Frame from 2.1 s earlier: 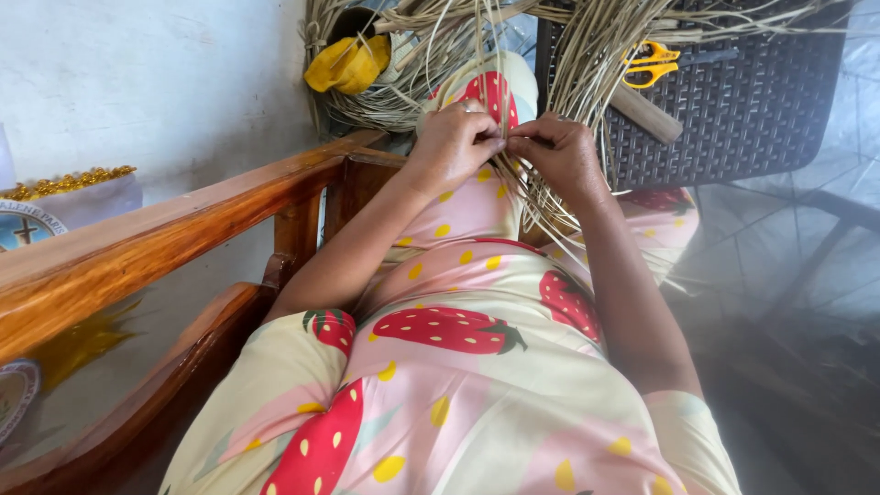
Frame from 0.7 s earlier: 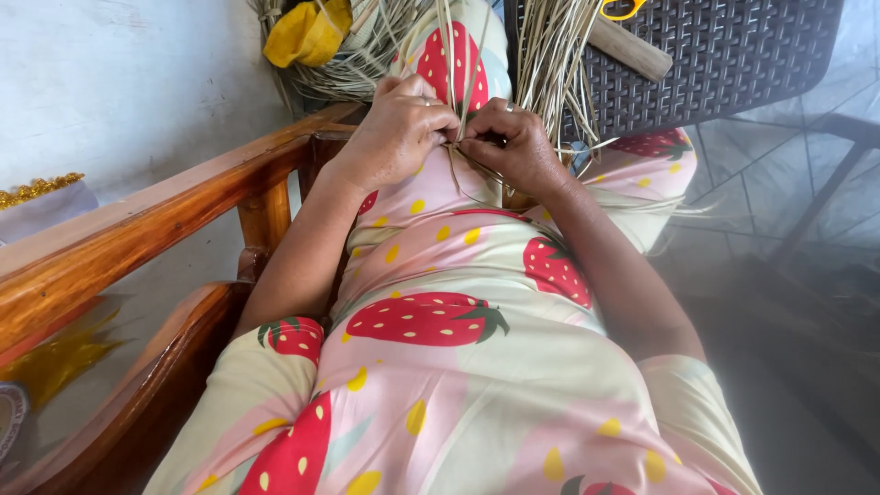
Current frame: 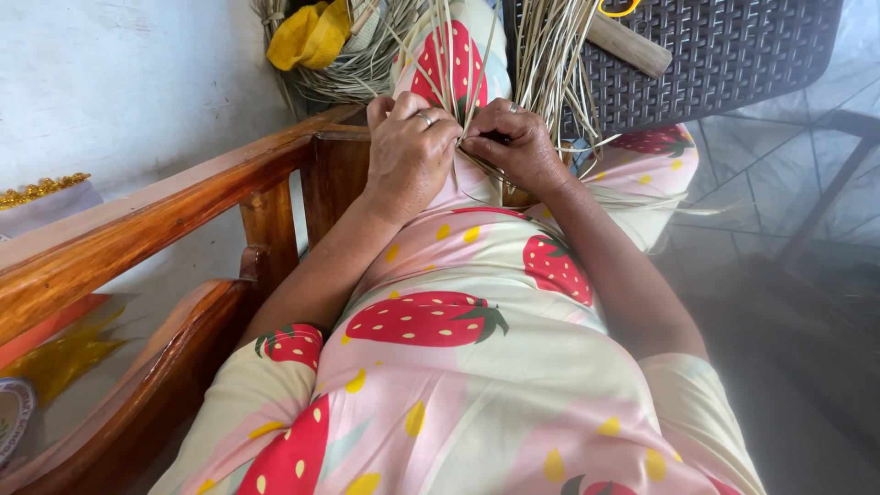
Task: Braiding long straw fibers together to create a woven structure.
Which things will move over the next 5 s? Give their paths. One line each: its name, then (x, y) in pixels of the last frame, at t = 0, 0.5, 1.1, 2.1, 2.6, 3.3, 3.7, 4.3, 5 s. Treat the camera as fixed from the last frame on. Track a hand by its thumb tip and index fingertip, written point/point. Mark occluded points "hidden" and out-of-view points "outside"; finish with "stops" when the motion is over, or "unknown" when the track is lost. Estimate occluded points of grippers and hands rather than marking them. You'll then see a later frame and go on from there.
left hand: (457, 137)/(459, 134) (451, 150)/(446, 147) (456, 148)/(451, 143) (454, 146)/(453, 138) (454, 145)/(451, 144) (457, 137)/(454, 147) (453, 149)/(454, 147) (446, 140)/(435, 156) (450, 145)/(446, 149)
right hand: (462, 144)/(468, 136) (464, 134)/(467, 124) (463, 154)/(470, 147) (468, 153)/(470, 144) (463, 165)/(466, 156) (478, 146)/(480, 124) (467, 175)/(465, 171) unknown

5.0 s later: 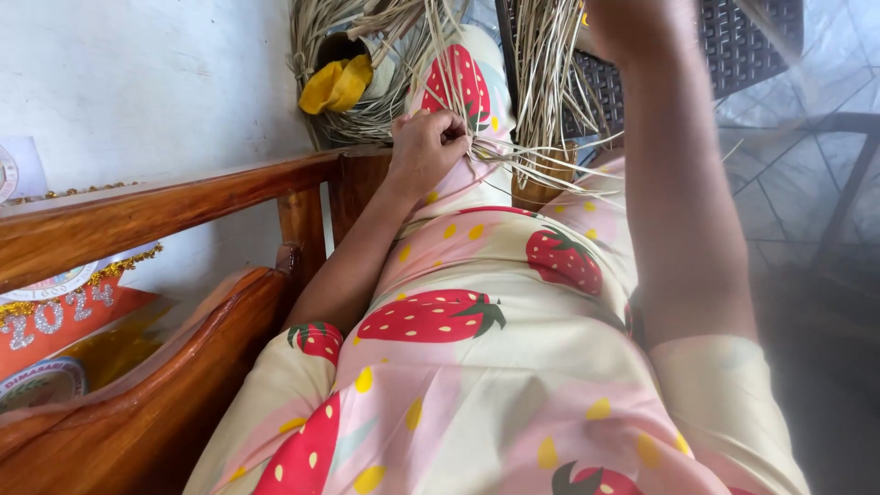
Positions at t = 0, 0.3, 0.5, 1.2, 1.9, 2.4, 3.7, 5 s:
left hand: (463, 140)/(460, 144) (470, 139)/(465, 133) (468, 139)/(458, 132) (471, 139)/(466, 134) (466, 137)/(470, 137) (470, 136)/(468, 129) (466, 147)/(464, 141) (471, 141)/(461, 121)
right hand: (500, 5)/(517, 9) (482, 135)/(476, 124) (482, 142)/(482, 135) (477, 140)/(479, 121) (496, 122)/(487, 87) (466, 163)/(468, 157) (470, 100)/(486, 103) (493, 118)/(495, 132)

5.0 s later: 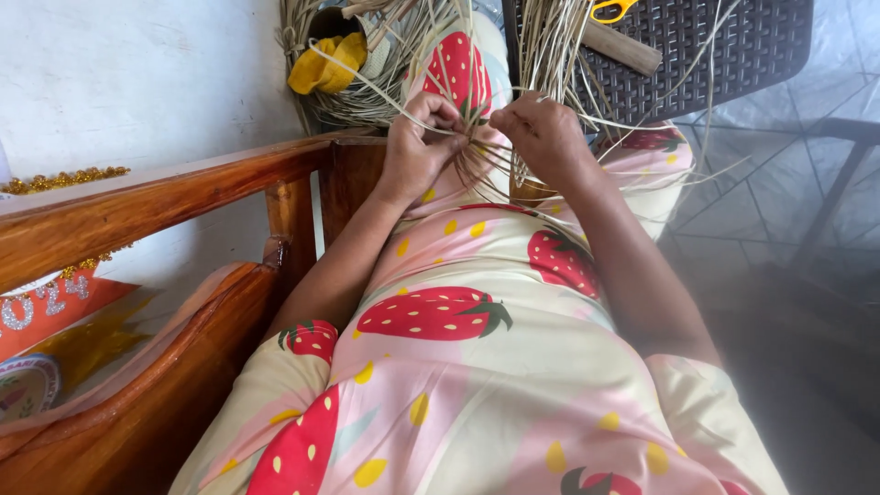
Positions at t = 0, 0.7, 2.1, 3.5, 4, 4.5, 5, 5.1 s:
braided straw bundle: (473, 133) (488, 123) (467, 138) (459, 126) (481, 115) stops
single long straw fiber: hidden hidden hidden (596, 107) (618, 88) (604, 170) (554, 134) (538, 147)
left hand: (469, 139)/(459, 119) (428, 91)/(434, 96) outside (449, 127)/(436, 125) (506, 102)/(515, 77) (586, 136)/(600, 134) outside (392, 28)/outside
right hand: (492, 117)/(494, 131) (500, 115)/(490, 136) (472, 132)/(479, 154) (609, 161)/(615, 147) (629, 168)/(637, 153) (645, 267)/(652, 267) (647, 182)/(644, 177) (619, 172)/(616, 166)

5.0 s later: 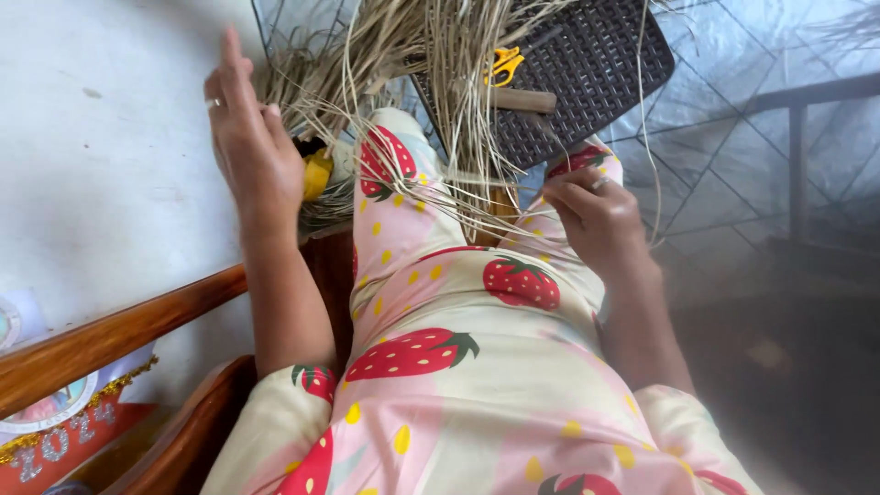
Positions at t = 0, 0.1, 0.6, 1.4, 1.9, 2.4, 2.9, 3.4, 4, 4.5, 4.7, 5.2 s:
single long straw fiber: (461, 179) (459, 192) (517, 173) (516, 159) (484, 197) (424, 175) (500, 177) (486, 188) (445, 141) (496, 187) (473, 185) (510, 198)
left hand: (262, 110)/(222, 35) (300, 141)/(321, 97) (448, 179)/(457, 177) (420, 169)/(423, 179) (475, 195)/(473, 190) (312, 104)/(318, 92) (453, 190)/(460, 194) (467, 187)/(468, 189) (286, 111)/(292, 113) (481, 178)/(490, 171) (431, 154)/(437, 152) (485, 186)/(499, 190)
right hand: (549, 195)/(545, 191) (531, 193)/(526, 189) (585, 174)/(581, 168) (658, 141)/(649, 141) (482, 210)/(475, 223) (526, 213)/(530, 221) (544, 167)/(555, 170) (496, 191)/(493, 185) (602, 170)/(595, 179) (502, 192)/(498, 197) (509, 204)/(509, 210) (516, 209)/(519, 207)

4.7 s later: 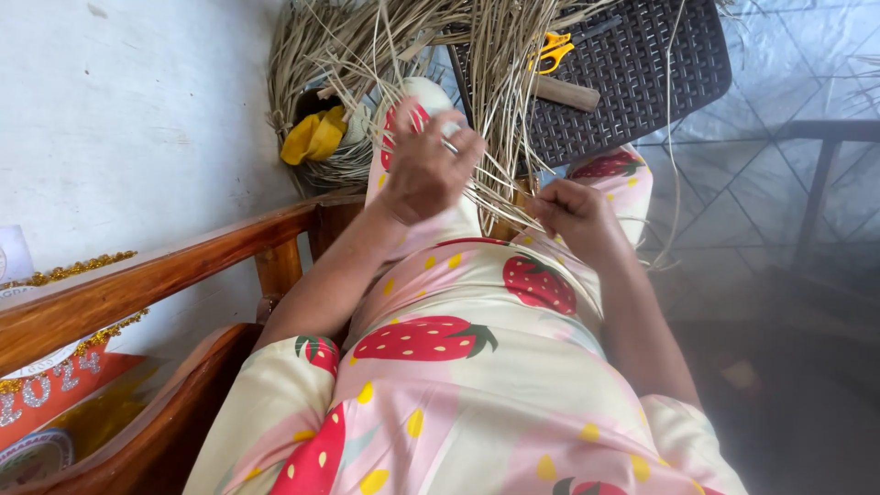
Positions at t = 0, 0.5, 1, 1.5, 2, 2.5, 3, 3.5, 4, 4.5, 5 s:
single long straw fiber: (506, 179) (540, 198) (471, 160) (481, 180) (400, 136) (404, 148) (394, 136) (379, 171) (389, 164) stops
left hand: (469, 140)/(475, 139) (517, 181)/(531, 188) (286, 55)/(300, 56) (466, 146)/(476, 153) (303, 71)/(309, 72) (296, 91)/(304, 84) (305, 98)/(311, 91) (321, 108)/(326, 104) (322, 116)/(329, 114) stops
right hand: (539, 205)/(538, 210) (545, 211)/(548, 208) (662, 215)/(648, 217) (502, 202)/(501, 210) (563, 196)/(549, 208) (523, 196)/(524, 197) (498, 168)/(482, 169) (501, 184)/(487, 185) (463, 169)/(458, 163) (464, 162)/(453, 155) (469, 155)/(457, 152)

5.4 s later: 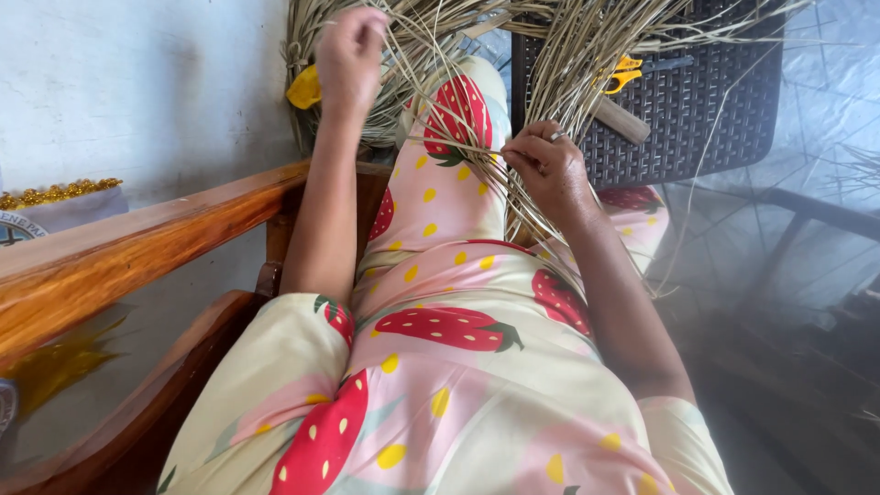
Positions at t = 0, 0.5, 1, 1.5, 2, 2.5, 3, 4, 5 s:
single long straw fiber: (433, 135) (468, 137) hidden hidden hidden hidden hidden hidden hidden
left hand: (378, 30)/(383, 27) (474, 151)/(464, 148) (455, 155)/(465, 153) (465, 160)/(459, 161) (459, 160)/(458, 161) (459, 163)/(459, 164) (465, 165)/(465, 157) (465, 167)/(465, 159) (469, 158)/(466, 164)
right hand: (508, 155)/(505, 149) (483, 154)/(481, 146) (477, 159)/(477, 156) (473, 152)/(474, 149) (469, 154)/(470, 144) (473, 156)/(469, 151) (471, 179)/(478, 174) (474, 178)/(487, 170) (492, 155)/(493, 148)

